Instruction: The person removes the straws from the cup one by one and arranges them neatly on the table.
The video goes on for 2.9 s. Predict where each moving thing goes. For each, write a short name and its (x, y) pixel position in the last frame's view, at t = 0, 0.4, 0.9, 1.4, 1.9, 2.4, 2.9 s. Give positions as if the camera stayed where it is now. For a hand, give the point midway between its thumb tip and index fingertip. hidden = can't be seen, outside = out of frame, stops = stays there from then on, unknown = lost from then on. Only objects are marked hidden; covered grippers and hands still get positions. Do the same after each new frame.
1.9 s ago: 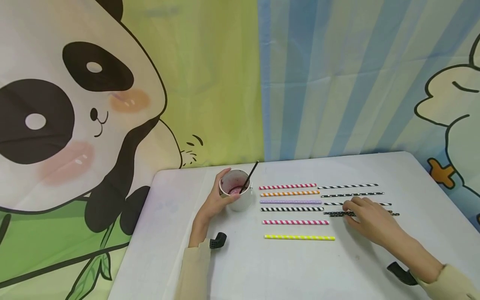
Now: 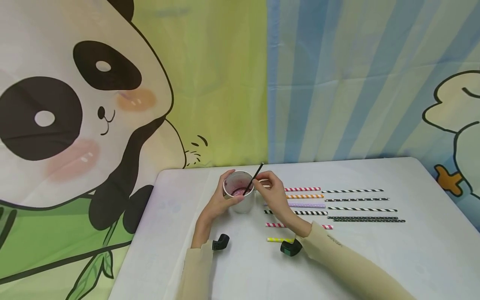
solid black straw: (253, 179) (252, 178) (255, 176) (262, 172) (274, 174) (284, 183) (301, 198)
right hand: (253, 180) (251, 179) (256, 174) (264, 171) (276, 174) (286, 184) (302, 201)

